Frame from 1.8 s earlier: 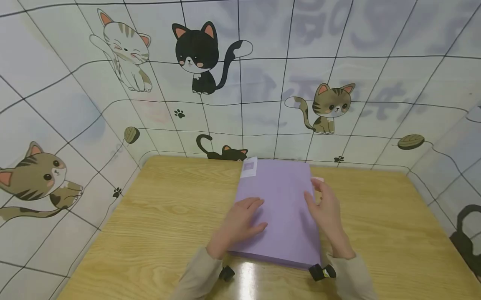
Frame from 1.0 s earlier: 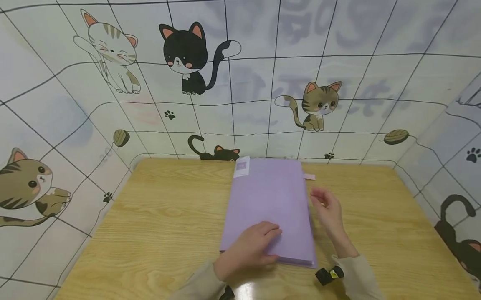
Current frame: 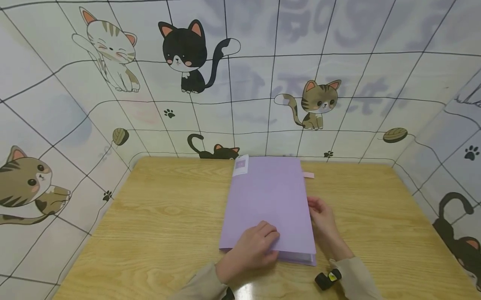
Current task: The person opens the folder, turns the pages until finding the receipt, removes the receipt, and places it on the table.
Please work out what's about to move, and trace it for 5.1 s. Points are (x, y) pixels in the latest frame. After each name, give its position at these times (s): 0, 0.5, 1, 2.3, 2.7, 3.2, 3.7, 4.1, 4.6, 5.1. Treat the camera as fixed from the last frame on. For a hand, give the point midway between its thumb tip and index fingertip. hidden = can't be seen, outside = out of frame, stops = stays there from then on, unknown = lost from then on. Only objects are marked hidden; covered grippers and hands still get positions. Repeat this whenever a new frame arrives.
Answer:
purple folder: (268, 207) (267, 203) (255, 201) (224, 206) (225, 207) stops
left hand: (280, 244) (273, 236) (243, 218) (163, 223) (160, 235) (149, 240) (156, 242) (159, 240) (186, 218) (207, 213)
right hand: (310, 203) (298, 206) (294, 206) (293, 207) (294, 205) stops

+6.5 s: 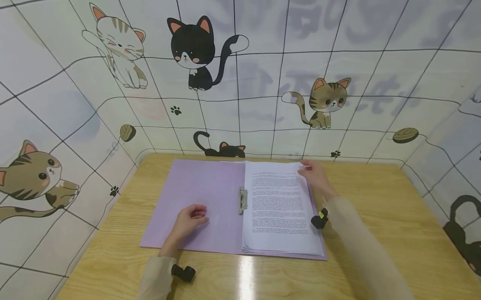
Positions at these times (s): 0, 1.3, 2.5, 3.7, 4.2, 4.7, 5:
printed white page: (280, 207) (279, 205) (280, 201) (273, 196) (263, 190) (253, 189) (246, 189)
left hand: (209, 214) (210, 215) (210, 218) (215, 216) (230, 218) (248, 228) (248, 225)
right hand: (303, 166) (301, 161) (296, 173) (284, 180) (267, 175) (253, 173) (247, 175)

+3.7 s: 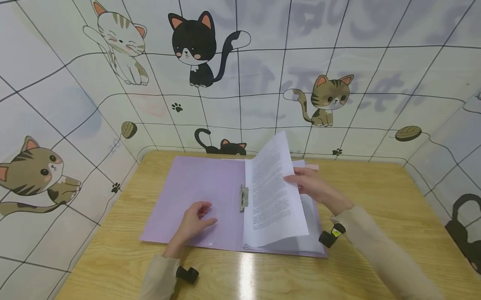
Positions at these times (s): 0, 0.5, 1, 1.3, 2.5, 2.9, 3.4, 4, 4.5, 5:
printed white page: (274, 193) (264, 188) (253, 188) (244, 190) (224, 196) (220, 199) stops
printed white page: (310, 218) (310, 218) (310, 218) (310, 218) (310, 218) (310, 218) (310, 218) (283, 205) stops
left hand: (216, 213) (230, 216) (249, 226) (249, 222) (201, 211) (194, 217) (190, 221) (193, 224) (195, 224) (199, 224)
right hand: (285, 178) (268, 172) (254, 171) (248, 172) (263, 171) (278, 165) (295, 159) (300, 162) stops

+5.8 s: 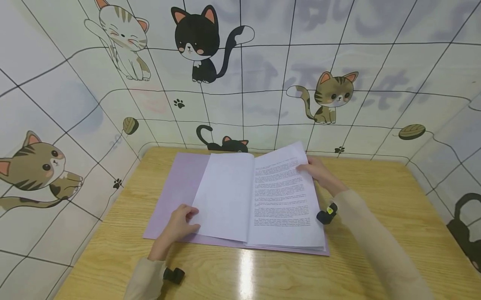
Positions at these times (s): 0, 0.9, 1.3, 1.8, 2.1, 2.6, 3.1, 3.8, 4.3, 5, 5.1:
printed white page: (286, 197) (283, 195) (277, 192) (265, 190) (253, 188) (242, 186) (233, 189) (231, 192) (231, 194) (223, 195) (223, 196)
left hand: (201, 221) (201, 221) (201, 221) (201, 221) (202, 221) (212, 217) (226, 211) (218, 210) (209, 208) (197, 209) (197, 212)
right hand: (299, 166) (293, 179) (282, 175) (261, 171) (249, 171) (240, 171) (230, 174) (224, 178) (222, 177) (240, 176) (246, 175)

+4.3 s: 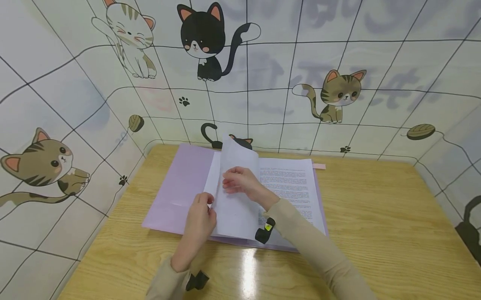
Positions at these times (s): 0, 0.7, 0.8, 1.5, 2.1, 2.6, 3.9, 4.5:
left hand: (213, 206) (201, 207) (202, 210) (202, 214) (206, 217) stops
right hand: (227, 176) (245, 174) (250, 173) (282, 166) (308, 157) (315, 154) (306, 163) (298, 171)

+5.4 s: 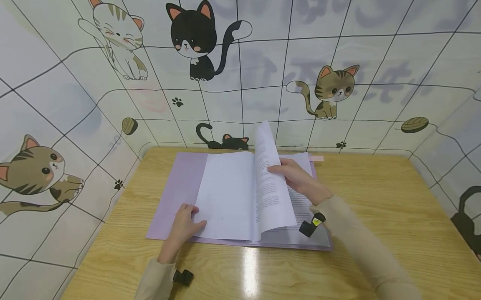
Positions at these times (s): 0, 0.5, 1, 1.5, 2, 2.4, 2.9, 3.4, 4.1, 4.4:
printed white page: (271, 183) (248, 183) (234, 186) (230, 190) (231, 193) (232, 196) (232, 196) (226, 193) stops
left hand: (204, 219) (203, 219) (204, 219) (207, 214) (224, 214) (216, 211) (204, 209) (199, 209) (200, 218) (200, 220)
right hand: (269, 167) (244, 168) (231, 172) (225, 175) (224, 178) (221, 181) (219, 180) (232, 179) (266, 168) (281, 163)

